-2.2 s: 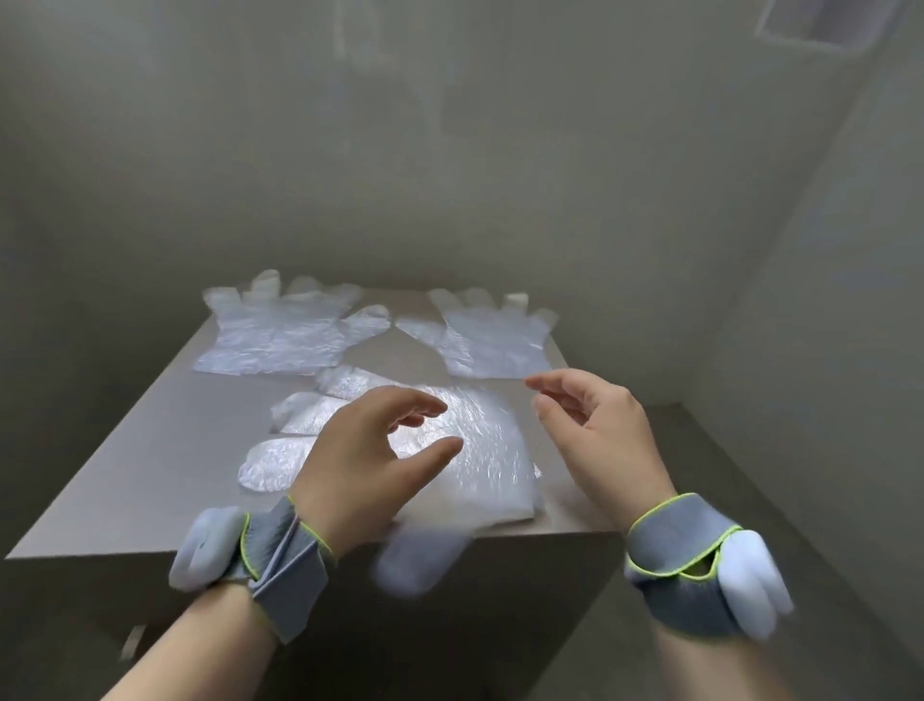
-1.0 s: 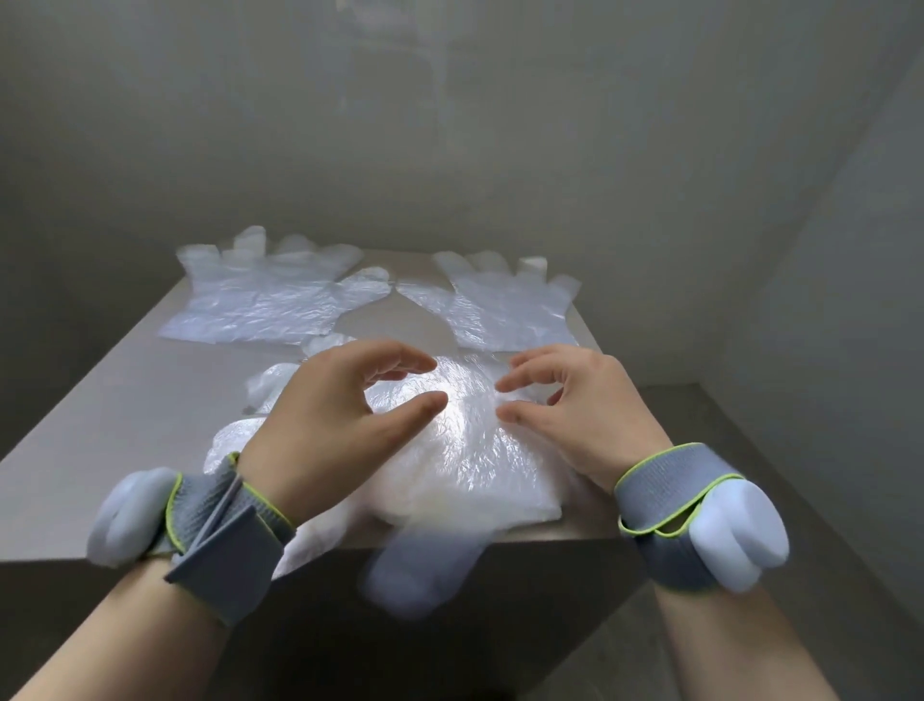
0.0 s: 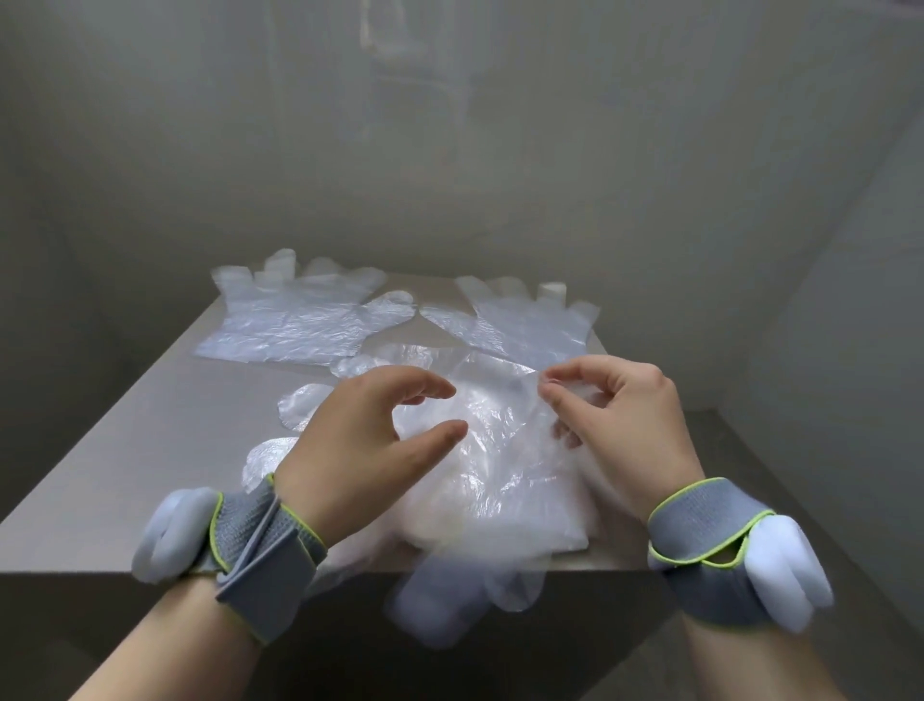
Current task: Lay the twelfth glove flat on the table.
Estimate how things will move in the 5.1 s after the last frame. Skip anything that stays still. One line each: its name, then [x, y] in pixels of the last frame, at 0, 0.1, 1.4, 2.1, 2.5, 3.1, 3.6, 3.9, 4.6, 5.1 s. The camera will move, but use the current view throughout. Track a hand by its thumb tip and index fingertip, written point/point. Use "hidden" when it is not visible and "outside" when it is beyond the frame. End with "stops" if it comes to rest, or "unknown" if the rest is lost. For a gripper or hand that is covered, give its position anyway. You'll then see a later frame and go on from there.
clear disposable plastic glove: [469, 455] [476, 447] [662, 229] [672, 261] [661, 144] [533, 292] [544, 312] [555, 247] [539, 310] [536, 296]
left hand: [469, 426]/[463, 391] [472, 426]/[464, 390] [497, 212]/[526, 211] [480, 177]/[496, 233] [481, 173]/[486, 206] [473, 258]/[476, 295] [493, 307]/[473, 305] [519, 188]/[503, 203] [480, 274]/[478, 279] [492, 270]/[466, 251]
right hand: [544, 383]/[541, 379] [554, 378]/[549, 361] [720, 152]/[730, 101] [687, 189]/[680, 207] [711, 55]/[693, 89] [546, 303]/[543, 319] [542, 338]/[540, 358] [585, 180]/[587, 199] [571, 263]/[568, 286] [562, 225]/[562, 239]

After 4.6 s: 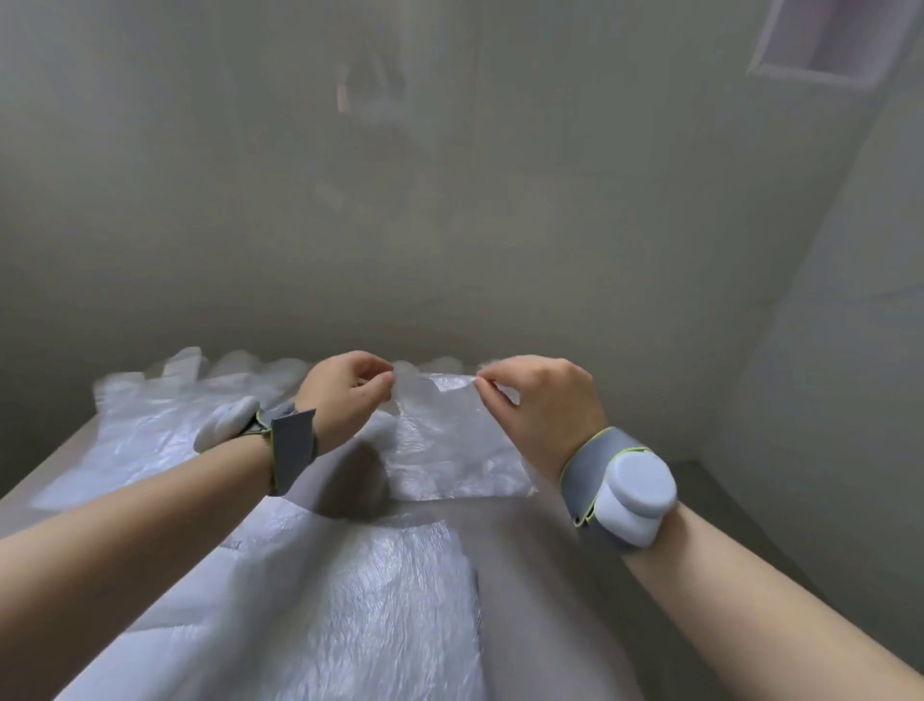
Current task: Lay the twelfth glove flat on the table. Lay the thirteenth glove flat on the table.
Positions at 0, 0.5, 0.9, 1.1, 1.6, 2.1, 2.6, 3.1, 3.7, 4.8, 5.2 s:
clear disposable plastic glove: [448, 426] [451, 403] [466, 302] [448, 335] [439, 416] [443, 423] [442, 428] [441, 429] [445, 439] stops
left hand: [393, 375]/[394, 378] [409, 367]/[385, 342] [444, 462]/[397, 374] [426, 395]/[393, 384] [386, 338]/[355, 370] [366, 400]/[342, 366] [382, 406]/[365, 396] [393, 415]/[372, 409] [399, 435]/[362, 439] [405, 545]/[397, 461] outside/[386, 588]
right hand: [481, 371]/[484, 391] [474, 322]/[479, 334] [492, 216]/[507, 247] [456, 357]/[474, 382] [440, 434]/[467, 456] [452, 445]/[480, 471] [437, 460]/[466, 480] [441, 460]/[474, 484] [482, 434]/[486, 447] [518, 532]/[501, 512] outside/[548, 691]

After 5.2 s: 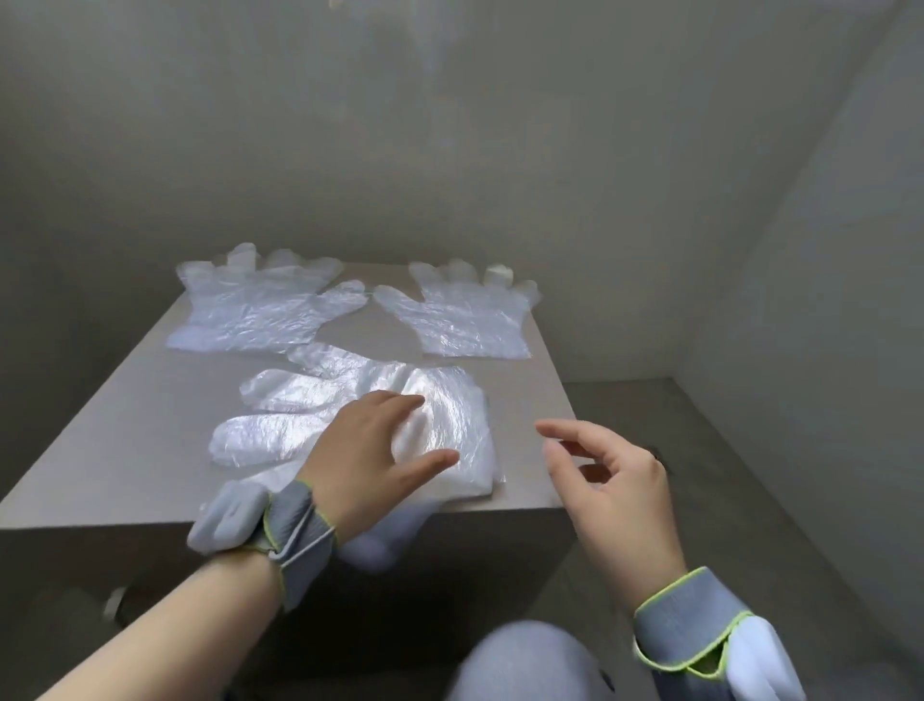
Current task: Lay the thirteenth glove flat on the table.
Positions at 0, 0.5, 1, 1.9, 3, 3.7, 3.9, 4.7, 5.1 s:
clear disposable plastic glove: [390, 426] [400, 429] [397, 433] [315, 402] [234, 360] [237, 325] [240, 310] [249, 306] [291, 302]
clear disposable plastic glove: hidden hidden hidden [403, 521] [398, 442] [393, 434] [403, 421] stops
left hand: [460, 453]/[429, 392] [439, 447]/[424, 426] [393, 413]/[394, 424] [265, 373]/[272, 383] [174, 318]/[204, 333] [157, 280]/[195, 295] [156, 257]/[194, 275] [67, 184]/[124, 238] [163, 231]/[157, 221]
right hand: [549, 442]/[534, 425] [553, 462]/[538, 442] [535, 458]/[520, 438] [392, 445]/[407, 405] [401, 367]/[388, 351] [404, 335]/[396, 296] [326, 343]/[326, 293] [281, 220]/[281, 220] [267, 195]/[266, 200]

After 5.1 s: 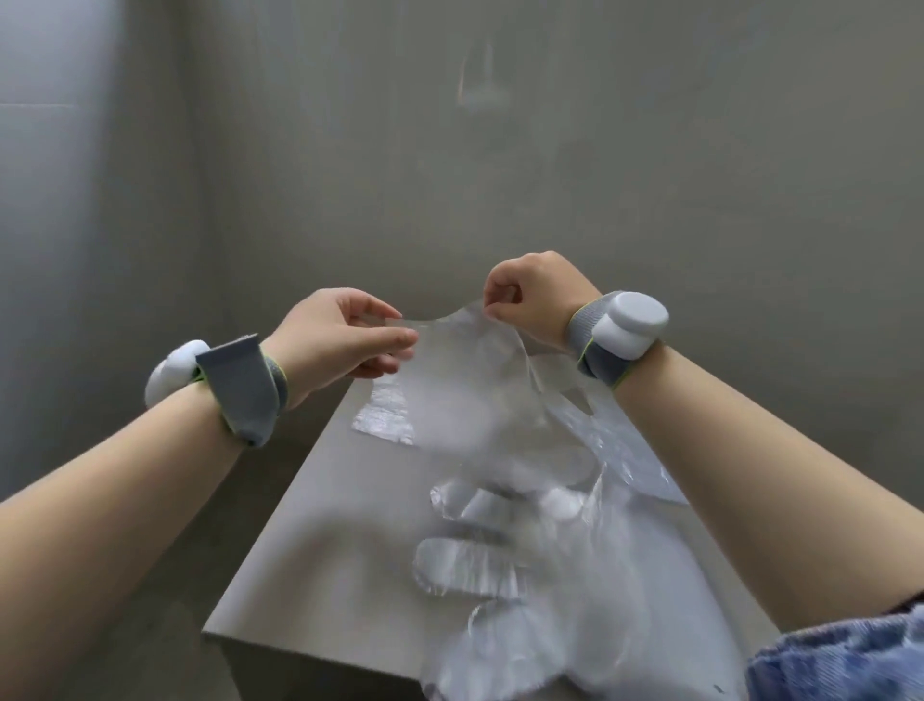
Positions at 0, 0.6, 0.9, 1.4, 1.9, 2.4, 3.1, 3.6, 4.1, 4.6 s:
clear disposable plastic glove: [469, 397] [431, 385] [431, 393] [429, 399] [434, 395] [429, 397] [429, 398] [436, 394] stops
left hand: [417, 335]/[405, 321] [394, 390]/[391, 385] [400, 399]/[404, 400] [388, 385]/[387, 380] [428, 420]/[419, 414] [426, 419]/[422, 406] [429, 420]/[420, 411] [424, 425]/[415, 420] [416, 418]/[419, 419] [428, 408]/[430, 388]
right hand: [494, 302]/[490, 306] [429, 325]/[410, 277] [481, 357]/[465, 352] [494, 406]/[475, 402] [476, 401]/[451, 391] [455, 385]/[424, 375] [456, 386]/[434, 369] [541, 384]/[511, 367] [539, 415]/[515, 408] [510, 411]/[496, 380]

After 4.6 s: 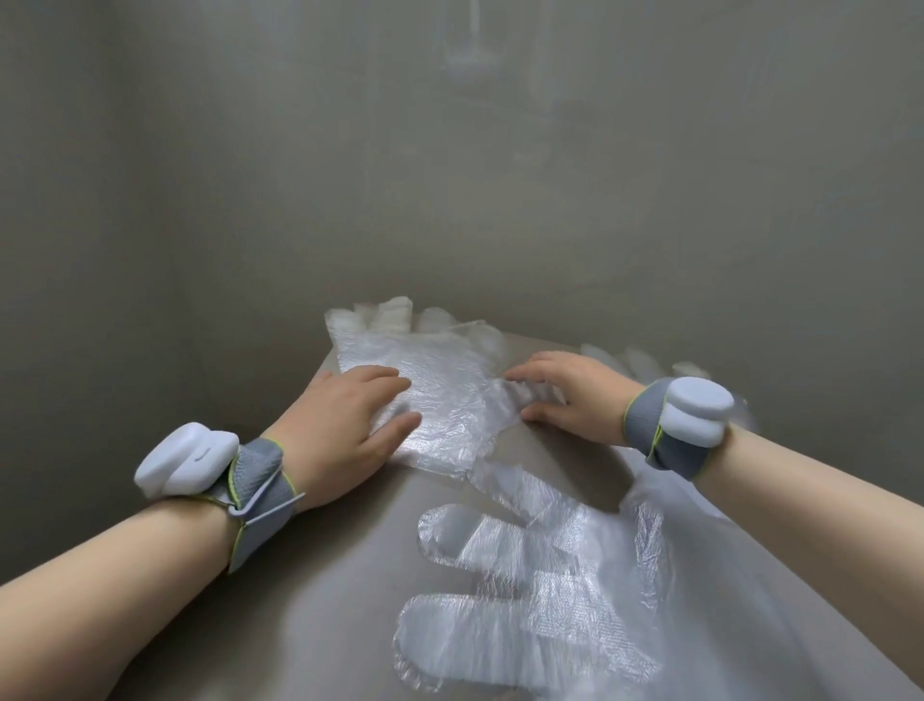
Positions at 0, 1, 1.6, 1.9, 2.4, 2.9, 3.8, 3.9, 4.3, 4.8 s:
left hand: [416, 411]/[417, 379] [423, 435]/[419, 416] [423, 441]/[422, 423] [420, 439]/[424, 423] [423, 440]/[422, 431] [416, 435]/[409, 440] [423, 437]/[404, 445] [420, 435]/[410, 434] [433, 423]/[422, 422] [452, 433]/[431, 425]
right hand: [519, 406]/[500, 367] [529, 379]/[493, 363] [469, 363]/[445, 329] [469, 364]/[466, 361] [480, 368]/[469, 365] [494, 356]/[487, 322] [499, 383]/[505, 362] [484, 386]/[501, 357] [527, 402]/[529, 386] [490, 392]/[500, 397]

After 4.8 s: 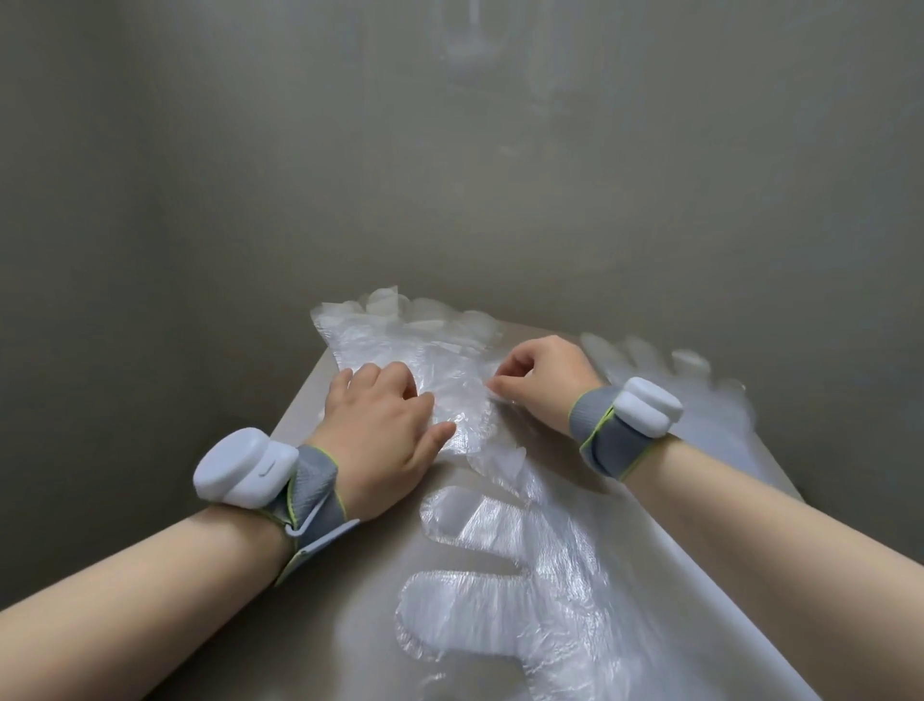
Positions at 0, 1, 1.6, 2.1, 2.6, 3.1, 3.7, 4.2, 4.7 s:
clear disposable plastic glove: [423, 376] [427, 380] [421, 363] [414, 355] [420, 373] stops
left hand: [451, 417]/[431, 411] [441, 413]/[438, 405] [417, 430]/[397, 442] [417, 435]/[408, 437] [421, 433]/[410, 443] [416, 433]/[415, 439] [416, 430]/[415, 437] stops
right hand: [489, 379]/[499, 385] [449, 326]/[449, 331] [445, 287]/[431, 289] [439, 285]/[428, 289] [358, 272]/[377, 277] [411, 263]/[418, 239] [397, 335]/[390, 303] [382, 339]/[378, 326] [395, 309]/[391, 301]

